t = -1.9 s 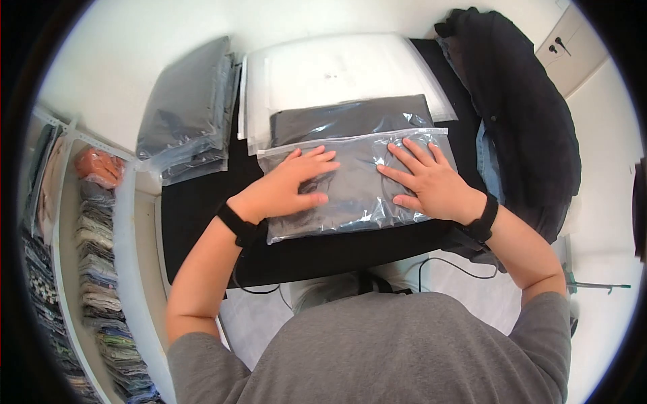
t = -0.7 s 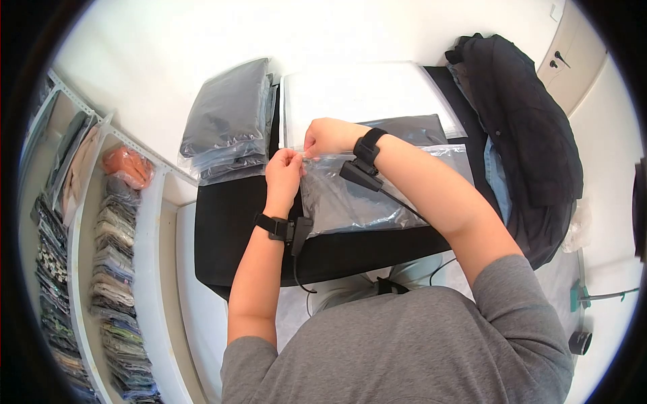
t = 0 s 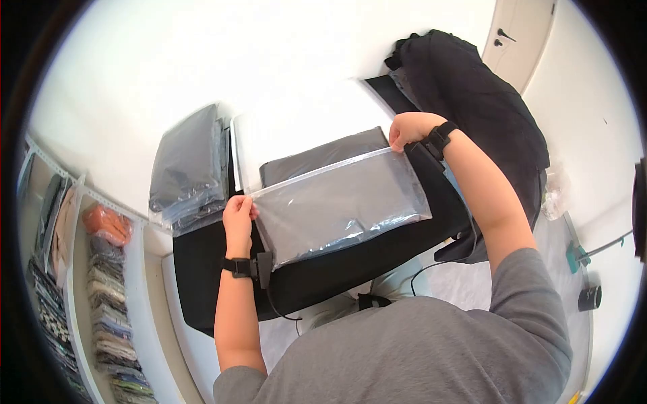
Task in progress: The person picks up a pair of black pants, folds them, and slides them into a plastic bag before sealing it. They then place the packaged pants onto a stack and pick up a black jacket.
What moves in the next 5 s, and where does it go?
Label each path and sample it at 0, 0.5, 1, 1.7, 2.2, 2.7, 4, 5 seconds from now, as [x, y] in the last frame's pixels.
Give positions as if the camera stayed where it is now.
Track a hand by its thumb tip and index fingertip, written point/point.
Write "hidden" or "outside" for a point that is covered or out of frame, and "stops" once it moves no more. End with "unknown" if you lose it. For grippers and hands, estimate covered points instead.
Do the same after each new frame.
black pants in a clear zip bag: [336, 192] [333, 189] [334, 189] [314, 175] [313, 171] [336, 215] [261, 171] [176, 145]
left hand: [248, 197]/[252, 199] [281, 257]/[280, 228] [285, 242]/[283, 223] [219, 161]/[217, 154] [259, 216]/[253, 200] [263, 225]/[272, 234] [182, 218]/[200, 204] [160, 166]/[165, 165]
right hand: [396, 151]/[395, 150] [414, 215]/[404, 193] [411, 216]/[403, 184] [400, 158]/[393, 140] [384, 173]/[380, 161] [404, 201]/[401, 186] [397, 125]/[378, 119] [426, 192]/[418, 184]

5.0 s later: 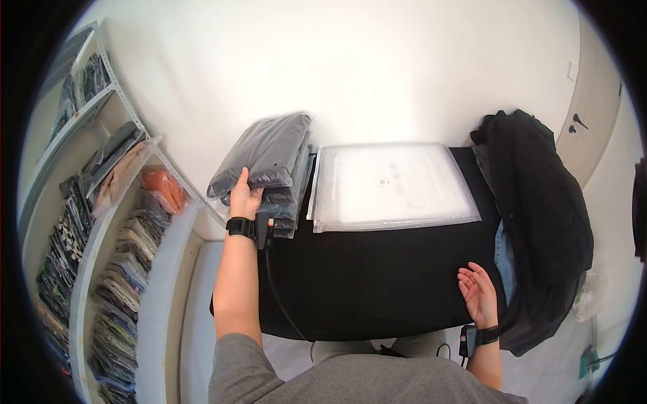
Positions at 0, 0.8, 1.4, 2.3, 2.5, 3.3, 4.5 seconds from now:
black jacket: [544, 212] [544, 212] [544, 212] [582, 212] [572, 243] [562, 241] hidden
left hand: [244, 167]/[248, 167] [278, 183]/[267, 161] [365, 225]/[367, 220] [371, 230]/[374, 227] [371, 230]/[375, 227] [373, 231]/[377, 229] [439, 252]/[448, 228]
right hand: [476, 273]/[471, 263] [478, 272]/[473, 263] [530, 189]/[514, 191] unknown

